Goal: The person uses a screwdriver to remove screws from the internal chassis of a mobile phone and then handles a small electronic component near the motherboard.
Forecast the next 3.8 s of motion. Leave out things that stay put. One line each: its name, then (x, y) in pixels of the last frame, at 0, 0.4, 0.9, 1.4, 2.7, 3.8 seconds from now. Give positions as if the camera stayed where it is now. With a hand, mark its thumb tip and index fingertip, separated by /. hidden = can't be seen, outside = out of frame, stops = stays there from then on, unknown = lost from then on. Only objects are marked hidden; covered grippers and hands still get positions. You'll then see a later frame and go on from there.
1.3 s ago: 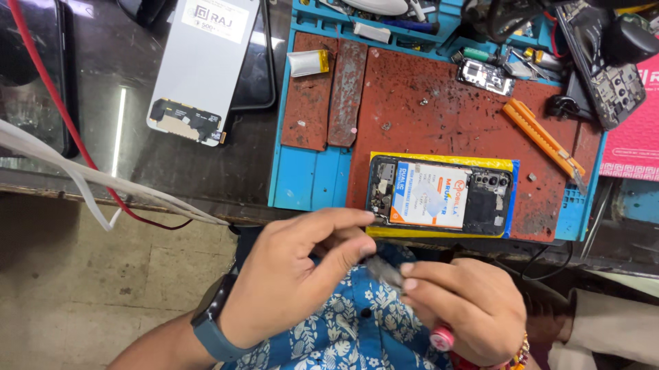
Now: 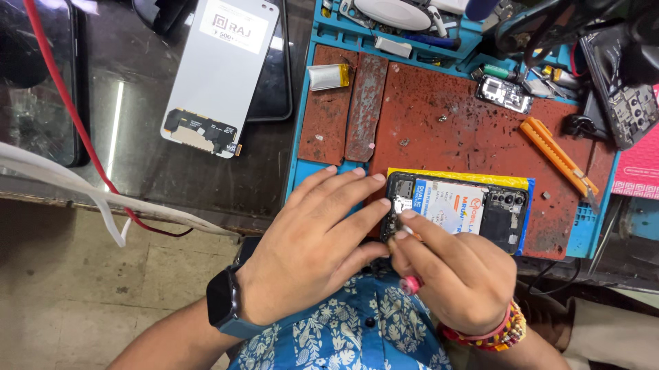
small screwdriver with red cap: (411, 284) (403, 280) (420, 296) (429, 340) (445, 337) (417, 281)
small black and silver phone component: (402, 232) (391, 232) (404, 220) (407, 252) (423, 256) (395, 232)
left hand: (380, 256)/(382, 204) (382, 252)/(388, 207) (377, 235)/(383, 200) (387, 243)/(388, 231) (373, 239)/(365, 227) (385, 250)/(391, 199)
right hand: (401, 240)/(409, 235) (408, 254)/(399, 229) (418, 264)/(415, 237) (434, 284)/(413, 278) (437, 288)/(436, 279) (415, 254)/(405, 229)

